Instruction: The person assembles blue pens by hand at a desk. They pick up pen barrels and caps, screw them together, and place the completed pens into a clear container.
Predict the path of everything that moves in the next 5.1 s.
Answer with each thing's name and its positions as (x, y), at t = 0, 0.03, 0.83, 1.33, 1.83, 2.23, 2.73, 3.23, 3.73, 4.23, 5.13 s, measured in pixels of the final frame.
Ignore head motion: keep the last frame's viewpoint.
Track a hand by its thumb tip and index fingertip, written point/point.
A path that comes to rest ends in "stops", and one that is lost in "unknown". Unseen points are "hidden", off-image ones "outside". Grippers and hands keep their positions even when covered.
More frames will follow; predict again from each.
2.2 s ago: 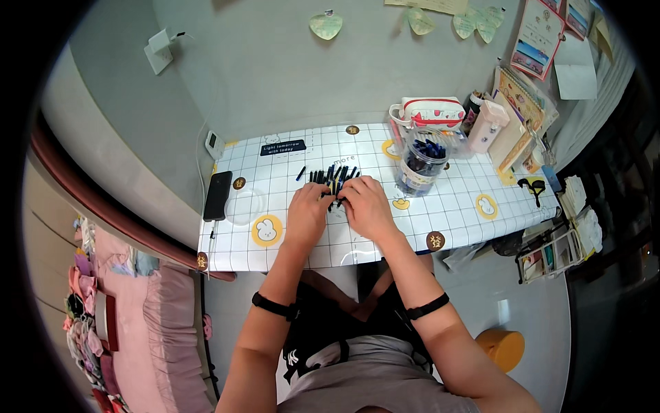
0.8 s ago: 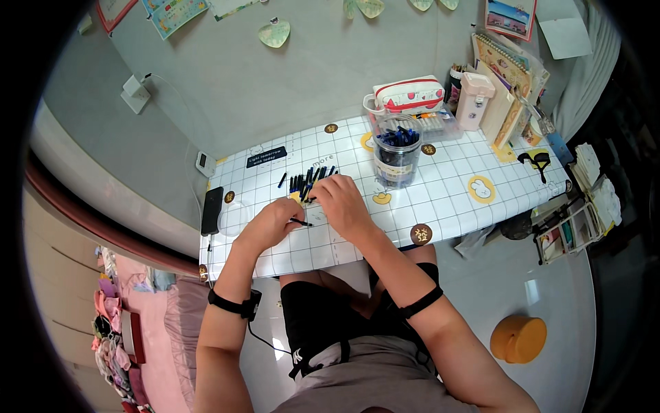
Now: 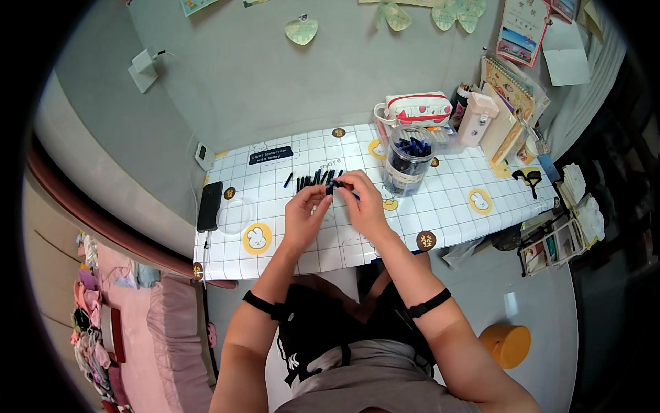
bunch of dark blue pen parts: (332, 188) (332, 187) (332, 194) (333, 196) (333, 198) (334, 197) (331, 197) (331, 199) (323, 210) (321, 212) (334, 192)
left hand: (328, 199)/(326, 189) (329, 199)/(326, 190) (329, 201)/(327, 193) (329, 204)/(328, 192) (329, 204)/(327, 191) (327, 203)/(327, 191) (323, 200)/(328, 184) (319, 191)/(315, 186) (309, 218)/(295, 221) (307, 230)/(295, 229) (330, 200)/(326, 193)
right hand: (341, 190)/(339, 180) (340, 191)/(338, 182) (337, 200)/(333, 188) (337, 202)/(334, 189) (337, 200)/(335, 186) (336, 204)/(334, 189) (333, 205)/(335, 189) (330, 203)/(334, 190) (332, 210)/(322, 201) (330, 213)/(324, 208) (336, 198)/(336, 187)

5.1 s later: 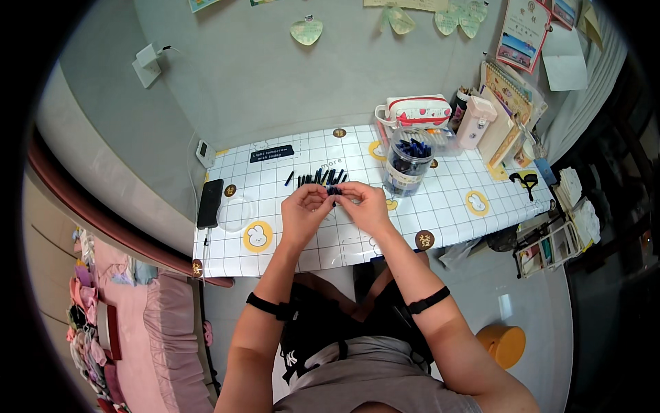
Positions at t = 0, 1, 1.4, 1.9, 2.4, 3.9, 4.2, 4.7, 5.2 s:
bunch of dark blue pen parts: (334, 191) (327, 205) (326, 206) (345, 180) (414, 138) hidden hidden hidden hidden
bunch of dark blue pen parts: (321, 178) (321, 178) (321, 178) (321, 178) (321, 178) (321, 178) (312, 186) (309, 194) (308, 204)
left hand: (330, 199)/(326, 192) (321, 211)/(320, 201) (322, 212)/(320, 202) (339, 186)/(341, 171) (408, 140)/(410, 131) (304, 200)/(309, 189) (308, 196)/(314, 185) (304, 205)/(305, 201) (295, 212)/(299, 208)
right hand: (337, 198)/(336, 186) (329, 211)/(328, 199) (330, 210)/(328, 199) (352, 186)/(351, 176) (421, 142)/(422, 133) (353, 199)/(353, 188) (328, 200)/(320, 194) (327, 198)/(320, 195) (328, 202)/(316, 201)

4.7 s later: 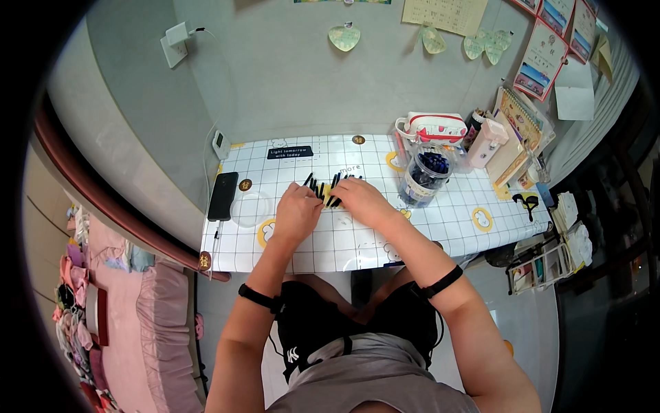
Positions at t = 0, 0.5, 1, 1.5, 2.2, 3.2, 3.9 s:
bunch of dark blue pen parts: (330, 197) (327, 206) (330, 212) (334, 212) (333, 201) stops
left hand: (319, 207)/(321, 203) (309, 213)/(312, 209) (320, 211)/(328, 203) (324, 214)/(330, 210) (322, 211)/(325, 201) (332, 205)/(332, 196) (331, 205)/(329, 195)

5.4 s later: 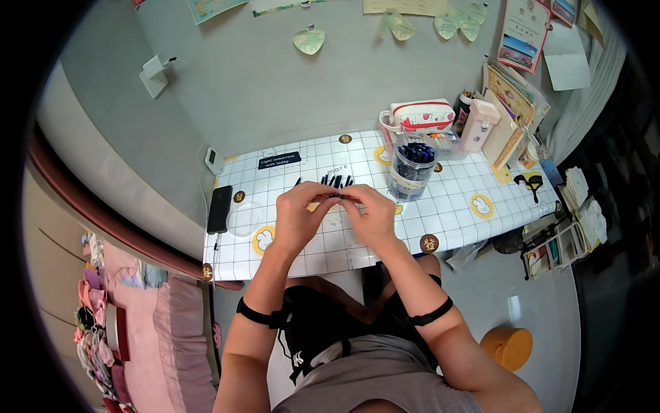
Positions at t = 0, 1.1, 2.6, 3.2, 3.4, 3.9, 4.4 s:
bunch of dark blue pen parts: (336, 196) (416, 150) hidden hidden hidden hidden hidden
bunch of dark blue pen parts: (304, 189) (304, 189) (310, 198) (308, 198) (308, 201) (314, 194) (329, 198)
left hand: (335, 200)/(333, 189) (389, 139)/(391, 130) (309, 205)/(303, 192) (300, 208)/(296, 201) (300, 212)/(295, 203) (305, 207)/(301, 205) (324, 206)/(323, 198)
right hand: (343, 199)/(342, 189) (424, 160)/(421, 152) (319, 210)/(318, 200) (320, 196)/(319, 190) (324, 196)/(321, 192) (325, 191)/(327, 185) (332, 204)/(335, 196)

